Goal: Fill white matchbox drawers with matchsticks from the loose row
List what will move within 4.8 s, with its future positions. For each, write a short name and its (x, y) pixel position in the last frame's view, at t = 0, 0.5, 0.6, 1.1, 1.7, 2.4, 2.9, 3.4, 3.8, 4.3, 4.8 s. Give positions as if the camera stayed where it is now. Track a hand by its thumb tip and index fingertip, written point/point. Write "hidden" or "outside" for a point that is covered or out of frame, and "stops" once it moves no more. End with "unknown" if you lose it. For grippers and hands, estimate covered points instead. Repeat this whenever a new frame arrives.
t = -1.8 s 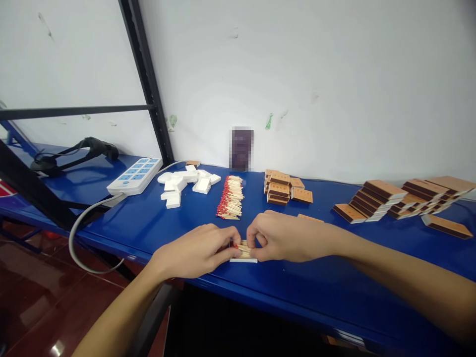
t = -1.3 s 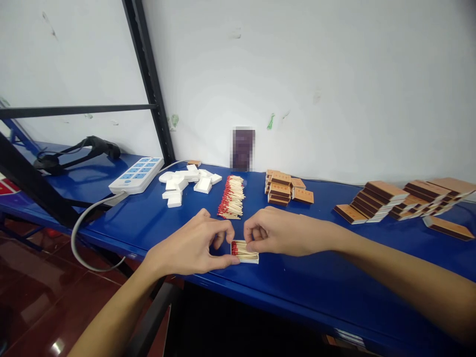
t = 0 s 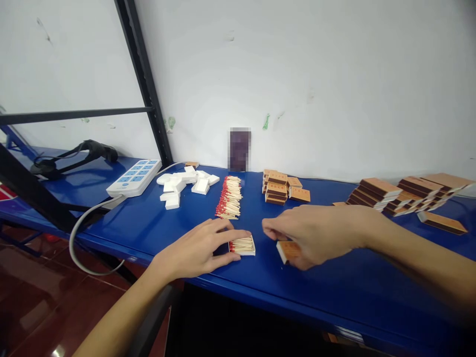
orange-brown matchbox sleeve: (289, 251) (261, 242) (261, 242) (237, 255) (239, 261) (349, 198) (348, 201) (348, 204) stops
white matchbox drawer: (201, 184) (201, 184) (201, 184) (201, 184) (201, 184) (201, 184) (201, 184) (233, 234) (240, 246) stops
orange-brown matchbox sleeve: (300, 194) (300, 194) (300, 194) (300, 194) (300, 194) (300, 194) (300, 194) (300, 197) (294, 218) (297, 221) (297, 221)
left hand: (238, 257)/(251, 237) (237, 259)/(242, 241) (239, 260)/(242, 242) (244, 286)/(224, 245) (242, 297)/(222, 250) (209, 180)/(205, 174) (207, 183)/(211, 174) (234, 234)/(249, 225) (235, 241)/(247, 235) (210, 214)/(214, 220) (199, 207)/(196, 222)
right hand: (298, 258)/(284, 244) (259, 256)/(257, 236) (259, 256)/(257, 237) (244, 268)/(240, 259) (244, 276)/(236, 272) (340, 201)/(353, 205) (319, 196)/(326, 192) (304, 206)/(302, 196) (280, 224)/(276, 213) (241, 220)/(241, 225) (241, 223)/(237, 225)

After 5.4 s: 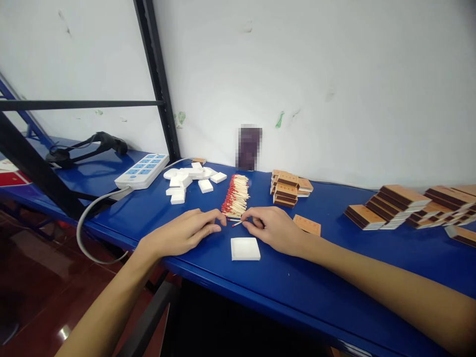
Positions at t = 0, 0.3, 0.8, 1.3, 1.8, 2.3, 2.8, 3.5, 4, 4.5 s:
left hand: (220, 227)/(226, 227) (224, 229)/(235, 220) (226, 233)/(237, 218) (227, 231)/(235, 214) (227, 232)/(237, 218) (223, 228)/(236, 221) (222, 223)/(221, 215) (223, 224)/(225, 215) stops
right hand: (246, 223)/(243, 225) (246, 223)/(247, 227) (243, 224)/(245, 228) (244, 220)/(246, 226) (246, 221)/(241, 223) (249, 220)/(237, 218) stops

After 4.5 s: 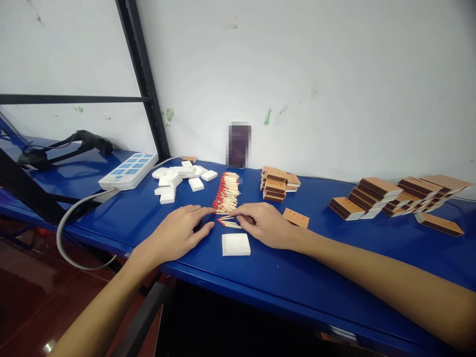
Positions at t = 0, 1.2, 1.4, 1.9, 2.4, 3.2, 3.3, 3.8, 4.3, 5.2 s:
left hand: (214, 223)/(217, 211) (216, 226)/(221, 219) (217, 227)/(222, 220) (217, 228)/(225, 217) stops
right hand: (240, 217)/(228, 218) (240, 216)/(240, 217) (239, 217)/(237, 217) (237, 218)/(234, 221) (235, 217)/(236, 221) (243, 217)/(245, 226) (240, 218)/(242, 227) (245, 216)/(246, 223) (243, 218)/(238, 223) (244, 220)/(237, 221)

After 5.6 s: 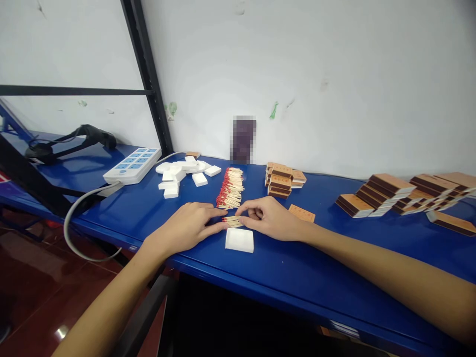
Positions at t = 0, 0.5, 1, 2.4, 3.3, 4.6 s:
left hand: (230, 224)/(231, 214) (231, 225)/(230, 215) (231, 224)/(229, 218) (230, 222)/(230, 221) (229, 218)/(222, 225) (235, 218)/(238, 222)
right hand: (240, 219)/(237, 220) (236, 225)/(236, 224) (237, 220)/(237, 223) (239, 219)/(236, 222) (240, 220)/(241, 225) (244, 222)/(250, 222)

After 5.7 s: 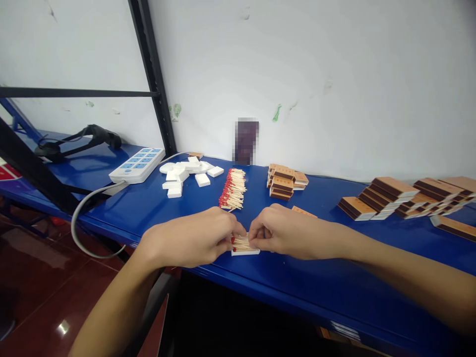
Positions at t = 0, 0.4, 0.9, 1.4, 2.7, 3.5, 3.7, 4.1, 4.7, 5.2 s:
left hand: (232, 245)/(240, 251) (239, 242)/(242, 239) (240, 258)/(239, 242) (236, 254)/(235, 246) (228, 217)/(220, 209) (228, 217)/(225, 214) (228, 215)/(226, 211) (213, 211)/(211, 211) (209, 200)/(205, 208) (214, 204)/(216, 209)
right hand: (256, 243)/(255, 252) (254, 244)/(255, 252) (250, 253)/(249, 247) (251, 247)/(250, 243) (238, 213)/(236, 210) (238, 217)/(236, 214) (238, 216)/(237, 214) (237, 214)/(229, 208) (238, 210)/(231, 214) (238, 214)/(234, 215)

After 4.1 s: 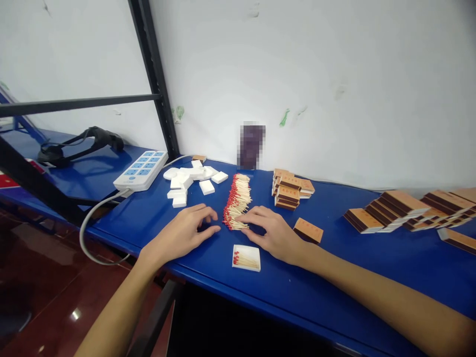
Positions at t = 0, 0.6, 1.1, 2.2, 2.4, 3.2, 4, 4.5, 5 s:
few red-tipped matchsticks: (237, 225) (235, 224) (237, 225) (240, 234) (240, 238) (237, 229) (236, 226) (237, 231) (237, 234)
left hand: (220, 227)/(217, 225) (215, 215)/(211, 222) (221, 220)/(222, 223) (221, 220)/(219, 223) (223, 225)/(221, 228) (236, 233)/(234, 235) (231, 226)/(234, 221) (233, 233)/(234, 232) (230, 231)/(234, 232)
right hand: (243, 228)/(235, 222) (245, 225)/(237, 229) (244, 228)/(240, 229) (248, 229)/(244, 232) (246, 236)/(244, 240) (240, 230)/(242, 232) (244, 232)/(242, 229) (246, 233)/(244, 237) (248, 236)/(247, 240)

